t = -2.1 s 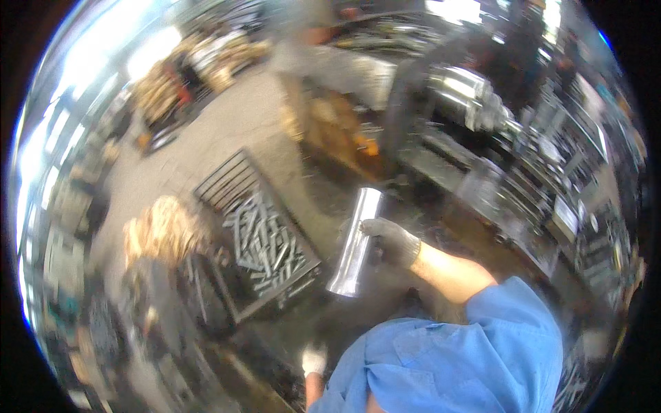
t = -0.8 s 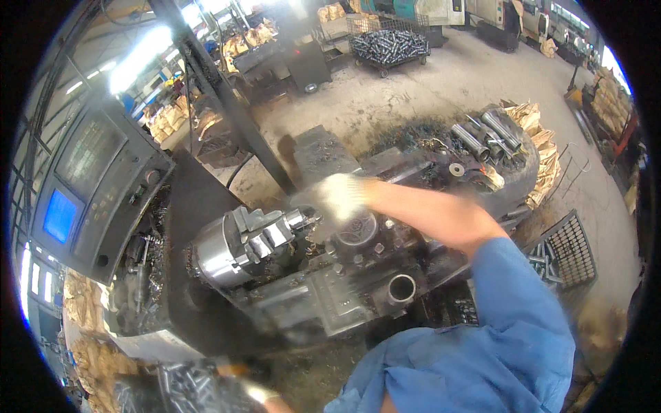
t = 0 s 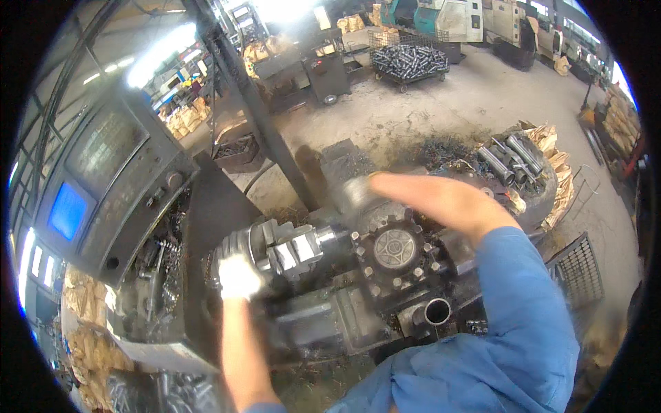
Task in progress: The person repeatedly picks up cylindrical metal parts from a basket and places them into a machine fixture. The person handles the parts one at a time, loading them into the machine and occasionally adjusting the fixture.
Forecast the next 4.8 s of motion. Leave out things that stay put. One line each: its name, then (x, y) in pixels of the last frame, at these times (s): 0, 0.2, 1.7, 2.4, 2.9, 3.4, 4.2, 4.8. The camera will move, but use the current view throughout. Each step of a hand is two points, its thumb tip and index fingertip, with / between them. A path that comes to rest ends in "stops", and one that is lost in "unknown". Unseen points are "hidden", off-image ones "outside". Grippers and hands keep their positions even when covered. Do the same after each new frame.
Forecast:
flared steel tube: (428, 315) (428, 315) (428, 315) (333, 318) (310, 269) (332, 203) (323, 203) (312, 199)
flared steel tube: (322, 236) (314, 228) (451, 325) hidden hidden hidden hidden hidden
metal half sleeve: hidden hidden (370, 297) (361, 290) (316, 267) hidden hidden hidden
metal half sleeve: hidden hidden (351, 325) (335, 324) hidden hidden hidden hidden
left hand: (264, 260)/(247, 230) (261, 252)/(242, 227) (338, 311)/(349, 305) (330, 307)/(346, 300) (290, 277)/(300, 257) (307, 347)/(307, 344) (256, 345)/(262, 338) (249, 318)/(237, 314)
right hand: (349, 224)/(344, 211) (343, 236)/(332, 229) (475, 342)/(475, 328) (361, 300)/(361, 282) (322, 291)/(322, 256) (360, 206)/(348, 195) (347, 212)/(344, 198) (332, 291)/(316, 278)

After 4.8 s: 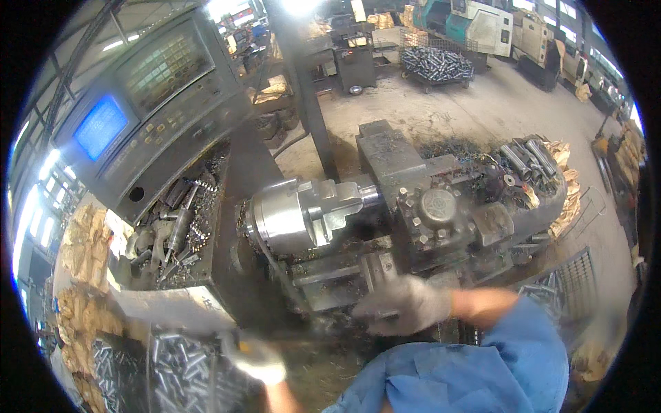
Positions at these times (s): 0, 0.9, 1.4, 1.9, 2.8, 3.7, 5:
left hand: (246, 340)/(231, 334) (346, 392)/(342, 392) outside unknown
right hand: (373, 329)/(357, 313) (360, 371)/(349, 366) outside unknown

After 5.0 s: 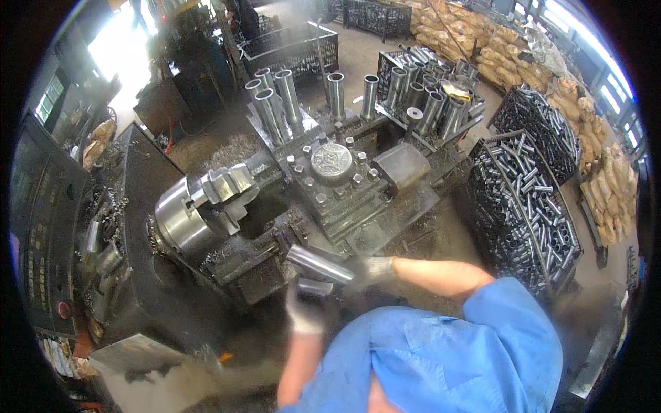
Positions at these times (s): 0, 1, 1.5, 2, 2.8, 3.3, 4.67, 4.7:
flared steel tube: (322, 265) (385, 253) stops
flared steel tube: (272, 116) (280, 123) (249, 286) (283, 309) (275, 187) (270, 193) (264, 192) (264, 192)
metal half sleeve: (291, 241) (291, 241) (291, 241) (310, 277) hidden hidden hidden hidden
metal half sleeve: (315, 288) (298, 306) (289, 311) (279, 316) hidden hidden hidden hidden
left hand: (294, 278)/(312, 264) (293, 304)/(279, 292) (248, 265)/(209, 256) (242, 302)/(265, 283) (221, 230)/(197, 193) (264, 353)/(260, 351) (125, 328)/(111, 318) (128, 328)/(115, 318)
right hand: (343, 295)/(329, 278) (266, 124)/(268, 109) (250, 281)/(225, 254) (317, 292)/(300, 270) (303, 180)/(288, 173) (303, 201)/(288, 184) (430, 222)/(422, 216) (429, 224)/(421, 219)

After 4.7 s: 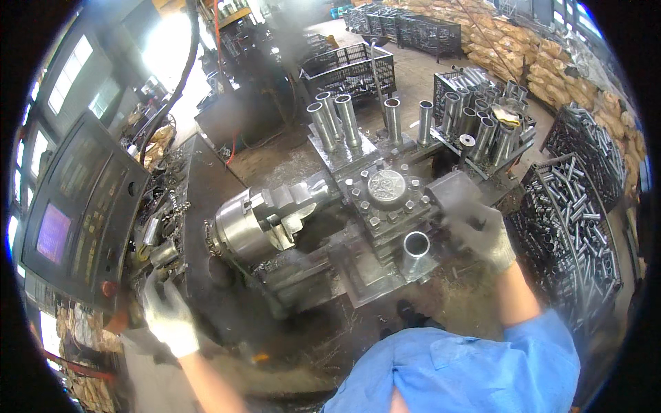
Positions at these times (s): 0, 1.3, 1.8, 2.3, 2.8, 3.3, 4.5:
flared steel tube: (415, 255) (415, 255) (399, 284) outside hidden hidden hidden
left hand: (163, 284)/(153, 274) (247, 355)/(236, 348) outside outside (571, 383)/(576, 373) (561, 410)/(561, 406) unknown
right hand: (453, 224)/(446, 218) (442, 254)/(435, 226) (397, 297)/(389, 290) outside unknown

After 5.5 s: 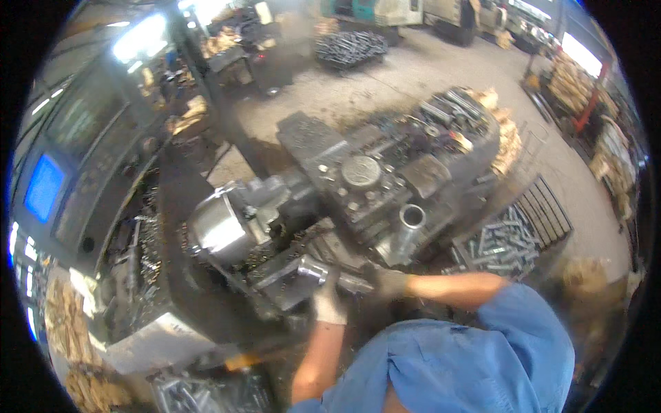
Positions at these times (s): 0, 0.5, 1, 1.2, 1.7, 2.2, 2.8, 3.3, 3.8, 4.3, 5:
flared steel tube: (336, 277) (496, 258) hidden hidden hidden hidden hidden hidden hidden hidden hidden
flared steel tube: (407, 233) (407, 233) (330, 299) (305, 302) (272, 179) (291, 189) (286, 187) (285, 184) (285, 184) hidden hidden
metal half sleeve: hidden (344, 265) (344, 265) (337, 249) (274, 177) hidden hidden hidden hidden hidden hidden
metal half sleeve: (333, 283) (336, 298) (327, 308) (303, 309) hidden hidden hidden hidden hidden hidden hidden
left hand: (334, 269)/(337, 266) (314, 282)/(331, 279) (307, 289)/(330, 279) (274, 292)/(298, 274) (277, 280)/(266, 258) (273, 366)/(273, 361) (249, 377)/(250, 367) (157, 202)/(127, 188) (283, 318)/(267, 314) (547, 381)/(552, 379) outside
right hand: (351, 298)/(344, 271) (502, 271)/(494, 250) (356, 280)/(337, 272) (343, 277)/(338, 266) (300, 186)/(279, 162) (320, 194)/(302, 183) (298, 184)/(284, 172) (360, 299)/(341, 295) (350, 326)/(339, 324) outside outside

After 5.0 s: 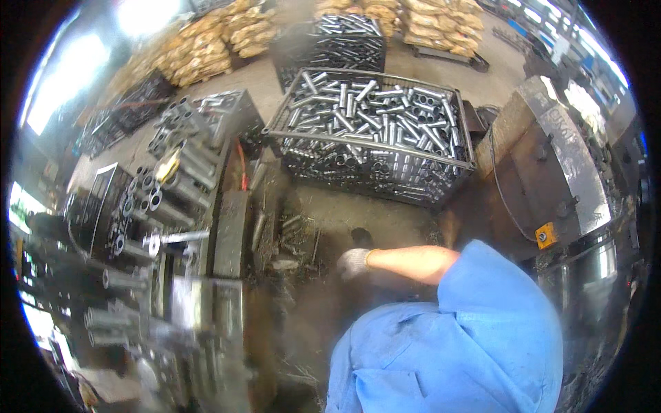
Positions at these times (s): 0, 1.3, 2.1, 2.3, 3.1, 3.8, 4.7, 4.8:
flared steel tube: hidden hidden hidden (139, 383) (139, 383) (139, 383) (120, 398) outside
flared steel tube: hidden (359, 130) (247, 156) (146, 227) (113, 334) hidden (101, 373) (101, 373)
flared steel tube: hidden (325, 150) (313, 333) (285, 406) (203, 398) (194, 391) stops
metal half sleeve: hidden hidden hidden hidden hidden hidden (123, 381) (142, 409)
left hand: (286, 365)/(285, 366) (336, 161)/(332, 159) (321, 326)/(319, 334) (287, 401)/(283, 407) (217, 387)/(204, 385) outside outside outside
right hand: (346, 278)/(345, 273) (359, 140)/(364, 135) (265, 187)/(255, 174) (164, 243)/(150, 229) (122, 336)/(118, 320) (109, 354)/(105, 351) (130, 364)/(116, 355) (166, 403)/(142, 385)

